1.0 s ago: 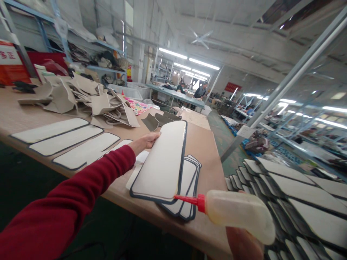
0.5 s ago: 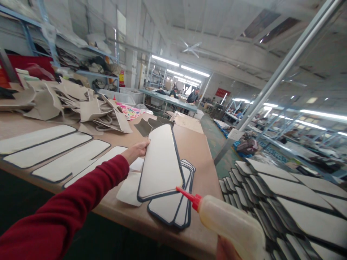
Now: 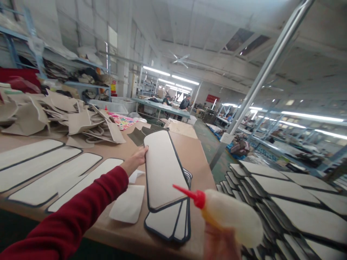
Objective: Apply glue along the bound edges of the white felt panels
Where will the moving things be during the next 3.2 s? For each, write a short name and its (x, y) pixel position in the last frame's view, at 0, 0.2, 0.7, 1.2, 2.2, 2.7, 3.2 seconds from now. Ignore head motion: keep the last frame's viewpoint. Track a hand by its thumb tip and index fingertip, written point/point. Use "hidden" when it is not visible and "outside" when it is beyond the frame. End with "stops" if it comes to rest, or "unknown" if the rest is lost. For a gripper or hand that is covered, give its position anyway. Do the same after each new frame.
white felt panel with dark bound edge: (164, 170) (162, 178) (160, 187) (158, 187) (169, 162) (181, 167) (184, 171)
glue squeeze bottle with red nozzle: (228, 214) (237, 189) (229, 174) (240, 185) (193, 198) (204, 185) (203, 188)
left hand: (153, 144)/(154, 145) (155, 146)/(153, 147) (165, 146)/(160, 149) (164, 148)/(161, 150) (150, 158)/(154, 153) (162, 170)/(166, 168) (170, 166)/(171, 157)
right hand: (226, 225)/(227, 201) (239, 192)/(248, 178) (231, 180)/(237, 166) (244, 192)/(245, 174) (202, 205)/(196, 198) (210, 189)/(206, 182) (210, 191)/(207, 181)

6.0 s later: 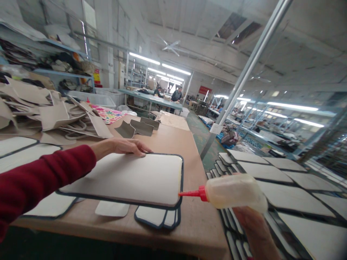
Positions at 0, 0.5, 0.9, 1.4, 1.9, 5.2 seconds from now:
white felt panel with dark bound edge: (126, 178) (126, 178) (133, 183) (134, 188) (136, 190) (141, 165)
glue squeeze bottle with red nozzle: hidden hidden hidden (230, 195) (219, 193) (204, 193)
left hand: (145, 157)/(153, 156) (143, 157)/(150, 154) (146, 158)/(152, 155) (146, 164)/(152, 158) (147, 162)/(152, 158) (138, 145)/(139, 140)

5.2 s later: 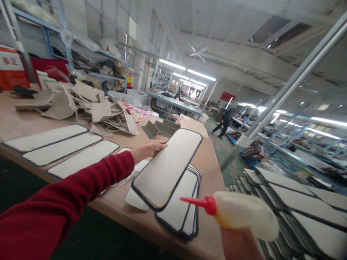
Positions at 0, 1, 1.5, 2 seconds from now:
white felt panel with dark bound edge: (169, 166) (152, 166) (147, 184) (161, 188)
glue squeeze bottle with red nozzle: (242, 213) (268, 203) (282, 197) hidden
left hand: (169, 147)/(169, 143) (157, 143)/(158, 139) (159, 157)/(163, 152) (169, 162)/(168, 155)

